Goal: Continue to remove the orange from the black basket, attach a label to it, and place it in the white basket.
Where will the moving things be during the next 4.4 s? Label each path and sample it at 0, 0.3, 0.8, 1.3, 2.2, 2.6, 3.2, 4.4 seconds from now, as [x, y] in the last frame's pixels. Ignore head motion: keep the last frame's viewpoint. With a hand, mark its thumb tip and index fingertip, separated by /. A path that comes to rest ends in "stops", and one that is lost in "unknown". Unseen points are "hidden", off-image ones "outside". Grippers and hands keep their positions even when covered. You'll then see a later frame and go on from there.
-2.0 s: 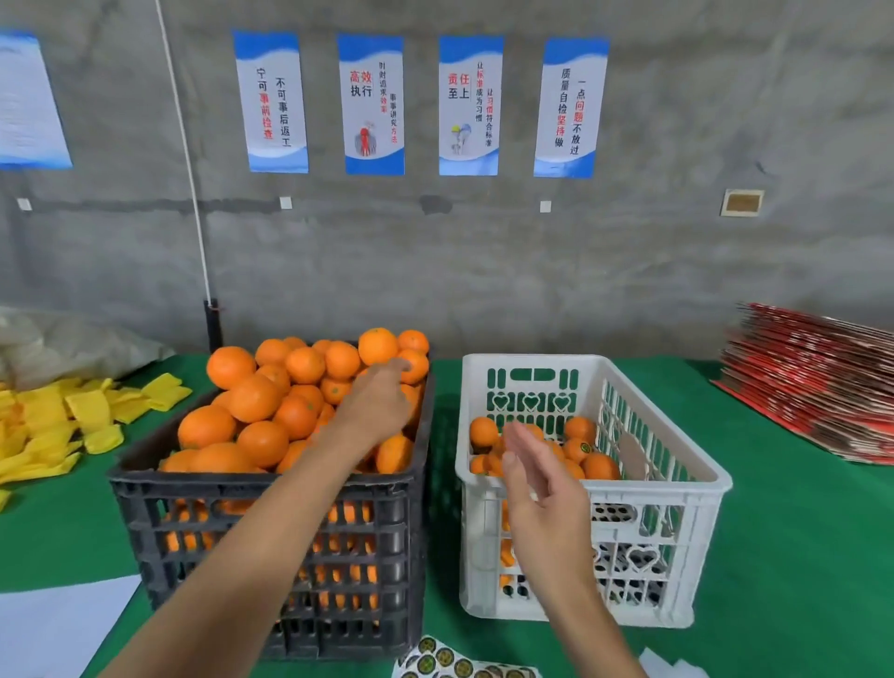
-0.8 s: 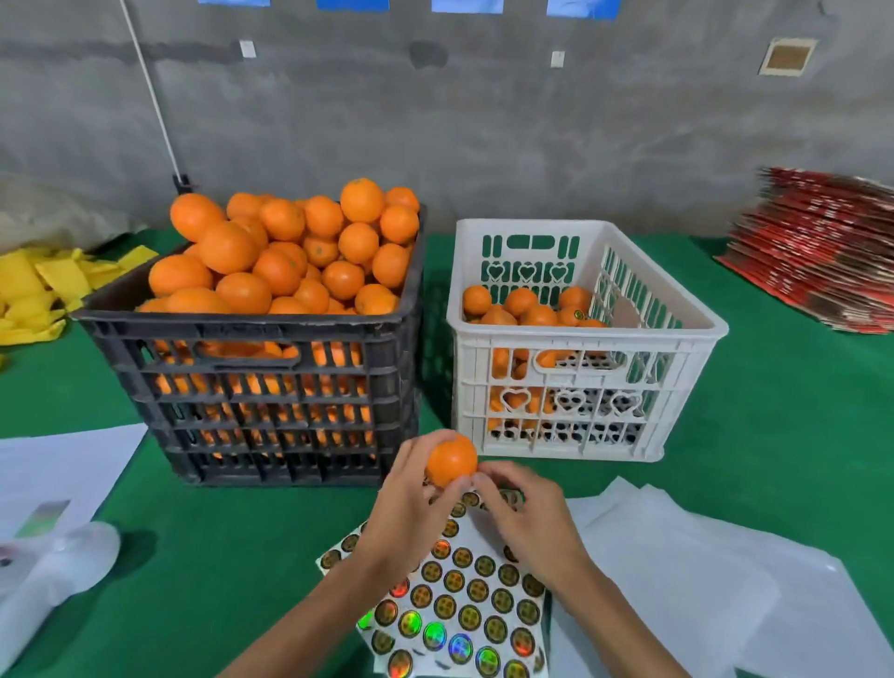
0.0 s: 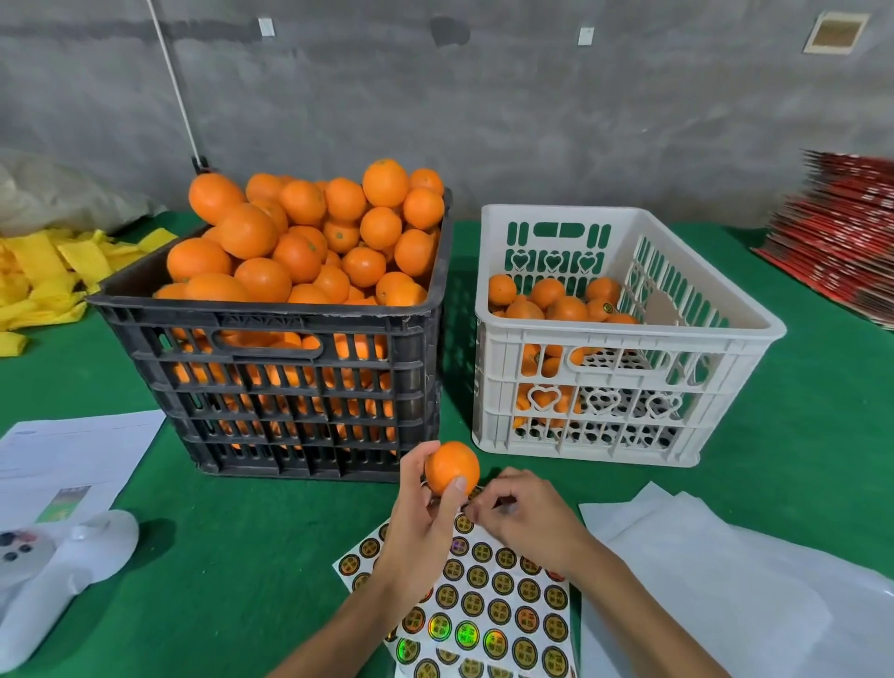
sheet of round holographic labels: [486, 601] [484, 597] [487, 601] [487, 599] [490, 606] [493, 599] [493, 601] [502, 493]
left hand: [463, 480]/[440, 442] [460, 477]/[440, 443] [466, 482]/[445, 445] [459, 480]/[440, 445] [464, 483]/[448, 448] [465, 483]/[447, 448] [467, 483]/[448, 449] [476, 489]/[457, 450]
right hand: [466, 509]/[470, 515] [455, 515]/[458, 495] [465, 529]/[474, 492] [470, 531]/[465, 500] [473, 532]/[464, 511] [479, 528]/[466, 496] [480, 508]/[471, 506] [487, 472]/[491, 446]

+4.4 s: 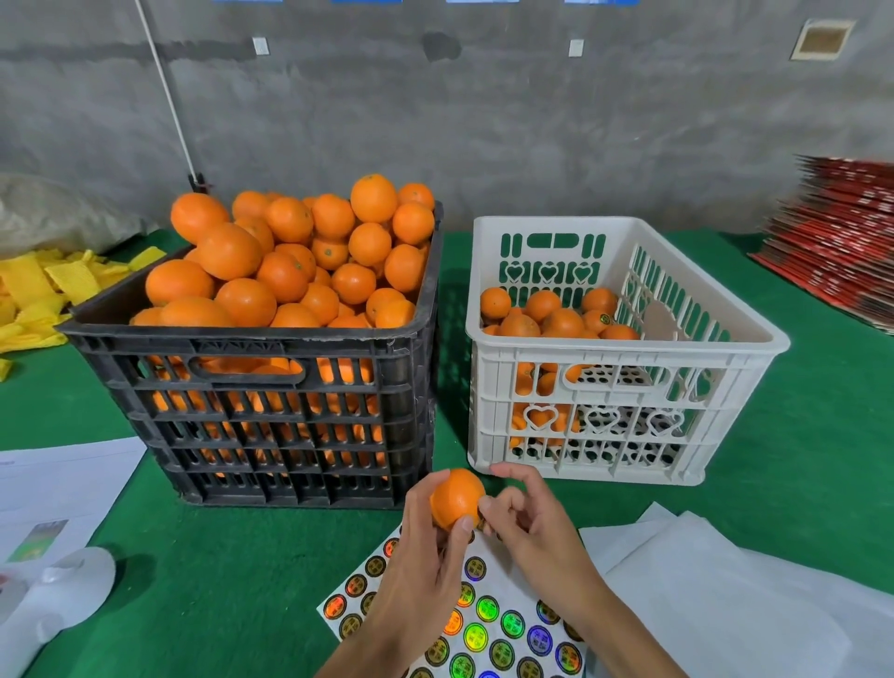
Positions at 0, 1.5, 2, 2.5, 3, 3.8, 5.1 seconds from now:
orange: [457, 499] [510, 309] stops
orange: [229, 252] [217, 240] [264, 215] [462, 428] [439, 519] [429, 515] [423, 514]
sheet of round holographic labels: [500, 622] [500, 622] [500, 622] [500, 622] [500, 622] [490, 625] [478, 639]
left hand: [470, 518]/[450, 475] [277, 280]/[285, 253] [305, 249]/[275, 192] [488, 458]/[464, 371] [465, 543]/[433, 473] [454, 543]/[418, 471] [449, 538]/[412, 469]
right hand: [482, 498]/[485, 470] [501, 356]/[484, 337] [496, 361]/[484, 339] [491, 447]/[488, 447] [477, 590]/[499, 557] [467, 580]/[490, 548] [460, 586]/[454, 550]

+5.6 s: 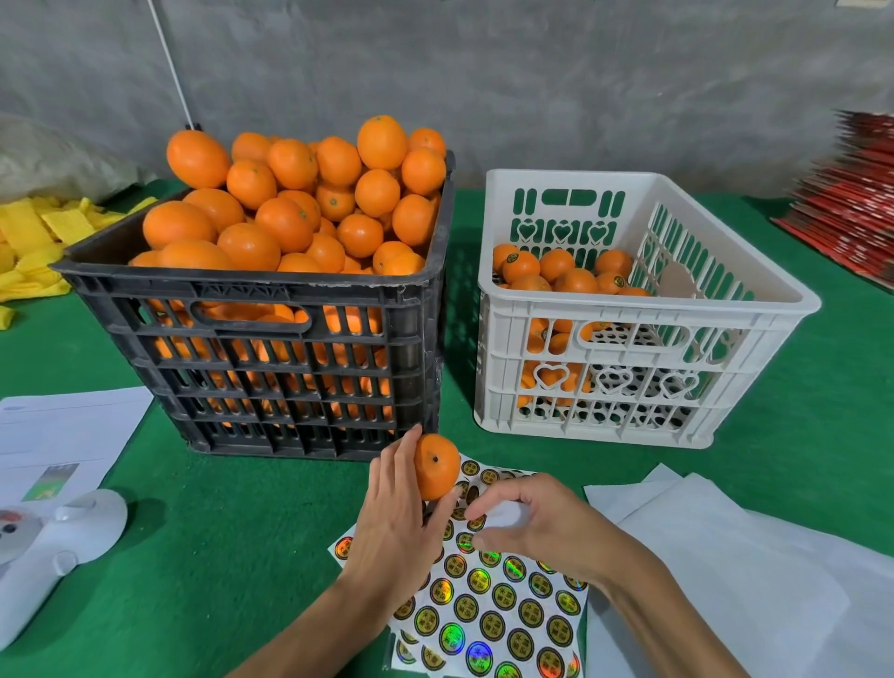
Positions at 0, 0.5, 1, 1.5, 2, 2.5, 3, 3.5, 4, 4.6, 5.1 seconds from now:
orange: [433, 466] [432, 466] [433, 467] [444, 462] [456, 447] [496, 419] [577, 207] [525, 272] hidden hidden hidden
orange: [284, 224] [284, 224] [284, 224] [284, 224] [284, 224] [284, 224] [284, 224] [305, 194] [481, 337] [418, 470] [422, 471]
sheet of round holographic labels: [489, 587] [488, 587] [487, 585] [564, 557] [564, 557] [564, 557] [564, 557] [564, 557] [564, 557] [564, 557] [482, 565]
round label: hidden hidden [464, 521] [502, 439] [482, 454] [522, 413] hidden hidden hidden hidden hidden
left hand: [457, 489]/[419, 425] [456, 487]/[417, 424] [455, 488]/[417, 423] [470, 485]/[436, 416] [479, 481]/[462, 409] [531, 449]/[485, 361] [426, 182]/[409, 157] [334, 221]/[304, 162] [508, 379]/[489, 286] [432, 471]/[409, 442] [443, 481]/[413, 441]
right hand: [469, 537]/[463, 511] [471, 545]/[461, 519] [465, 521]/[459, 516] [500, 445]/[497, 439] [478, 451]/[483, 419] [533, 404]/[481, 436] [557, 194]/[592, 189] [575, 213]/[571, 190] [485, 346]/[495, 290] [467, 515]/[457, 471] [455, 490]/[446, 479]

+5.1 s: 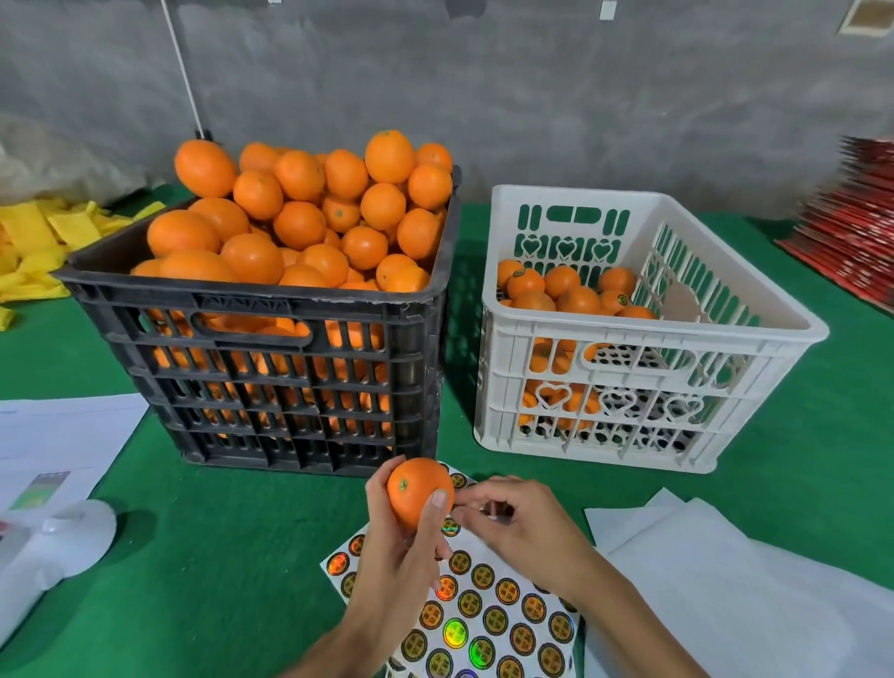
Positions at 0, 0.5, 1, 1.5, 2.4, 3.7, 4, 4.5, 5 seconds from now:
orange: [420, 492] [427, 496] [429, 500] [448, 449] hidden hidden hidden hidden hidden
orange: [251, 259] [251, 259] [251, 259] [251, 259] [298, 277] [429, 474] [415, 483] [419, 487] [423, 494]
sheet of round holographic labels: [482, 601] [483, 602] [483, 602] [483, 602] [483, 602] [483, 602] [481, 629] [489, 640] [490, 647]
round label: [453, 520] [471, 491] [448, 472] hidden hidden hidden hidden hidden hidden
left hand: [443, 503]/[412, 460] [452, 511]/[419, 462] [438, 498]/[424, 464] [461, 470]/[439, 405] [309, 272]/[309, 255] [437, 487]/[417, 441] [419, 494]/[404, 450] [423, 494]/[410, 453] [426, 498]/[412, 452]
right hand: [454, 511]/[445, 500] [482, 474]/[470, 487] [464, 475]/[451, 471] [437, 490]/[470, 403] [526, 304]/[516, 272] [449, 563]/[445, 495] [451, 562]/[449, 505] [452, 563]/[444, 520] [461, 537]/[449, 526]

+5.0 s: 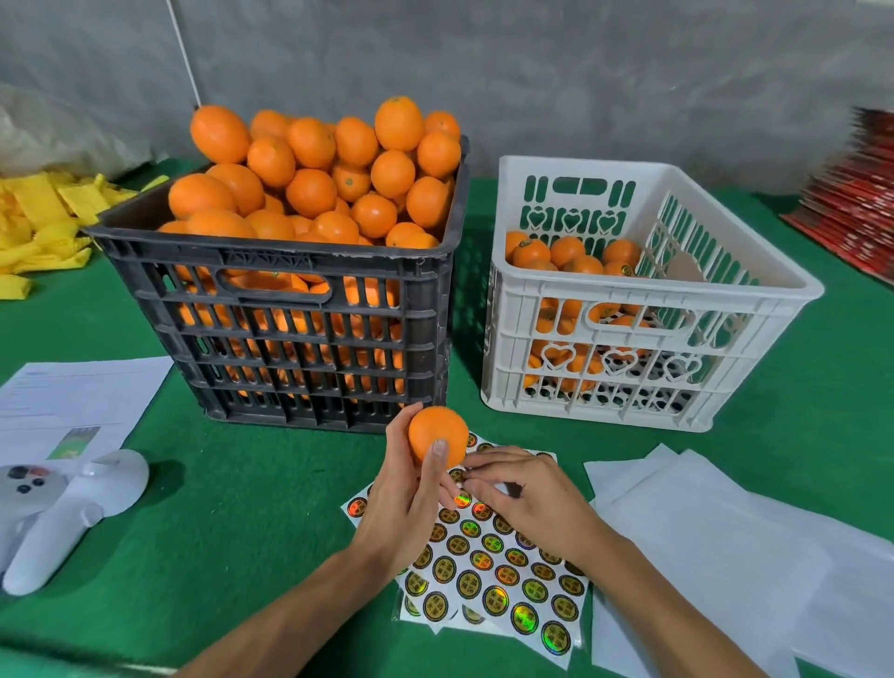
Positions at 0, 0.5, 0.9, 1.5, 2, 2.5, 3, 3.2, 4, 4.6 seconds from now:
orange: [437, 436] [450, 434] [489, 346] hidden hidden hidden hidden hidden hidden hidden
orange: [398, 123] [398, 123] [398, 123] [398, 123] [406, 125] [517, 161] [464, 424] [445, 424] [452, 436] [452, 437]
sheet of round holographic labels: [500, 562] [507, 545] [507, 545] [507, 545] [507, 545] [507, 545] [507, 545] [507, 545] [489, 535] [494, 544]
left hand: [438, 445]/[424, 405] [450, 439]/[440, 405] [498, 369]/[457, 306] [427, 154]/[432, 108] [410, 146]/[421, 105] [516, 214]/[535, 128] [480, 451]/[467, 389] [459, 445]/[437, 392] [457, 440]/[440, 409] [454, 439]/[441, 412]
right hand: [470, 484]/[458, 476] [482, 419]/[472, 417] [469, 410]/[509, 329] [535, 242]/[522, 228] [526, 234]/[511, 231] [490, 246]/[562, 148] [470, 468]/[488, 393] [468, 523]/[478, 424] [475, 491]/[477, 449] [490, 448]/[486, 453]

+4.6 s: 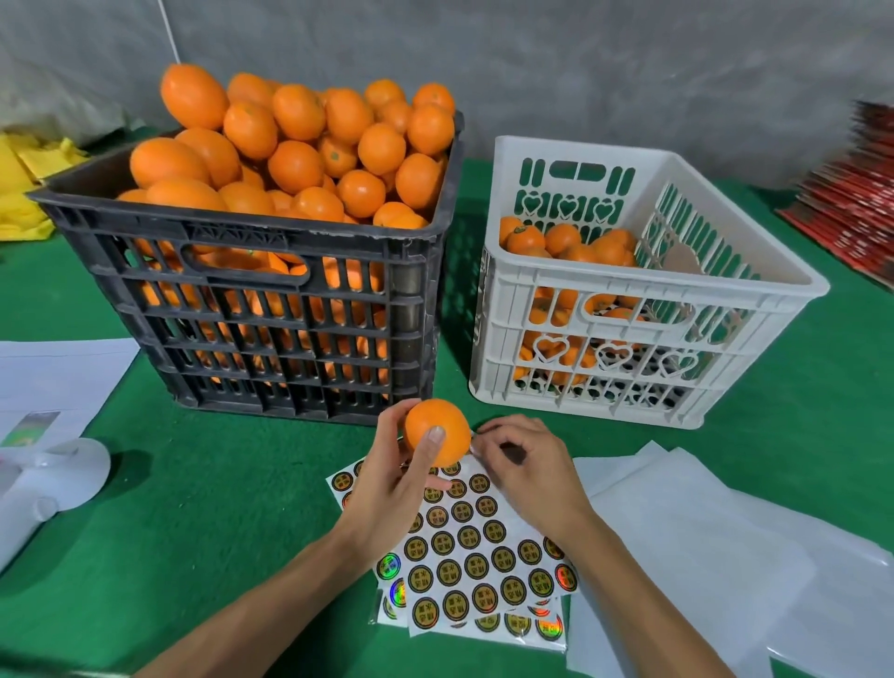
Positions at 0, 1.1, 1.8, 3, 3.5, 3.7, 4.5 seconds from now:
orange: [437, 432] [564, 197] hidden hidden hidden hidden hidden
orange: [298, 112] [298, 112] [406, 108] [437, 427] stops
left hand: [439, 435]/[427, 405] [473, 121]/[468, 88] [423, 139]/[416, 73] [460, 432]/[440, 406] [466, 440]/[445, 402] stops
right hand: [477, 443]/[472, 448] [576, 215]/[595, 125] [534, 200]/[534, 168] [468, 509]/[463, 466] [468, 499]/[463, 475] [468, 510]/[461, 474] [468, 498]/[458, 479]

